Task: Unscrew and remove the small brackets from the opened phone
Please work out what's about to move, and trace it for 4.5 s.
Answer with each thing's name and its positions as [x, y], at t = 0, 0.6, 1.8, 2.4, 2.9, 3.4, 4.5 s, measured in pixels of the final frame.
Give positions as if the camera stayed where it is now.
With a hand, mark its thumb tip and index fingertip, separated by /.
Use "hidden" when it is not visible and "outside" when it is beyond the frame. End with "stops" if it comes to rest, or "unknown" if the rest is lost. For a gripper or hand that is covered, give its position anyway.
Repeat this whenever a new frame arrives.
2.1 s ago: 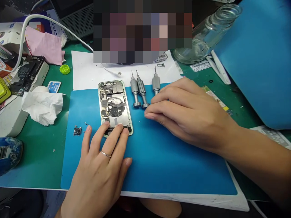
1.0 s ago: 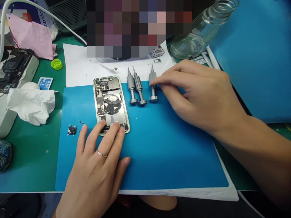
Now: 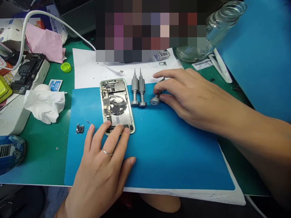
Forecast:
gray precision screwdriver: [159, 93] [210, 91] [172, 95] [163, 110] hidden hidden hidden
left hand: [129, 154]/[131, 129] [131, 155]/[134, 128] [124, 139]/[120, 134] [130, 141]/[124, 135] [136, 141]/[127, 136] [131, 143]/[131, 142] [128, 142]/[131, 143]
right hand: [159, 96]/[154, 95] [179, 101]/[175, 90] [173, 92]/[160, 90] [154, 121]/[172, 91] unknown

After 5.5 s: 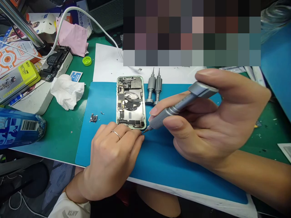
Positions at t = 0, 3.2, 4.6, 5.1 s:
gray precision screwdriver: [175, 108] [165, 108] hidden hidden
left hand: [140, 134]/[139, 136] [149, 146]/[144, 123] stops

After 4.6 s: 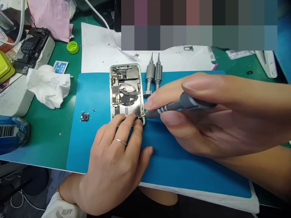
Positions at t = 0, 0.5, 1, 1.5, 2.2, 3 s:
gray precision screwdriver: hidden hidden hidden [195, 89] [174, 105] [186, 103]
left hand: [147, 144]/[142, 123] [149, 145]/[141, 121] [148, 147]/[142, 121] [146, 144]/[140, 119] [141, 139]/[141, 141] [138, 138]/[140, 140]

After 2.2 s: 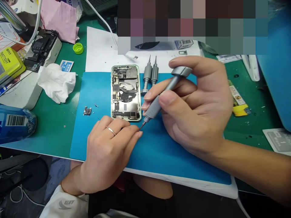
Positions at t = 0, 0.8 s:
gray precision screwdriver: [163, 97] [170, 94]
right hand: [157, 98]/[176, 64] [163, 98]/[196, 60]

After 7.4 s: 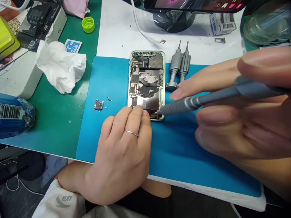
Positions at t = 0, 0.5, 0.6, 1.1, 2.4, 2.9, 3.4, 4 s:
left hand: [140, 133]/[148, 111] [139, 142]/[154, 119] [140, 142]/[156, 119] [144, 141]/[160, 117] [153, 143]/[162, 118] [157, 145]/[161, 120] [158, 144]/[163, 117] [160, 145]/[162, 118]

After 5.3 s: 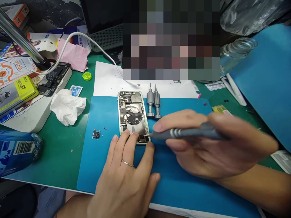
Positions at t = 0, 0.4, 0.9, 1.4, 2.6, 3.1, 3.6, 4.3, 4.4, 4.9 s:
gray precision screwdriver: [186, 133] [182, 115] [173, 114] [163, 113] [171, 116] [170, 114] [171, 116] [172, 122] [172, 122] [176, 119]
left hand: [155, 171]/[152, 143] [152, 169]/[147, 141] [154, 179]/[150, 180] [145, 165]/[137, 150] [136, 154]/[128, 140] unknown

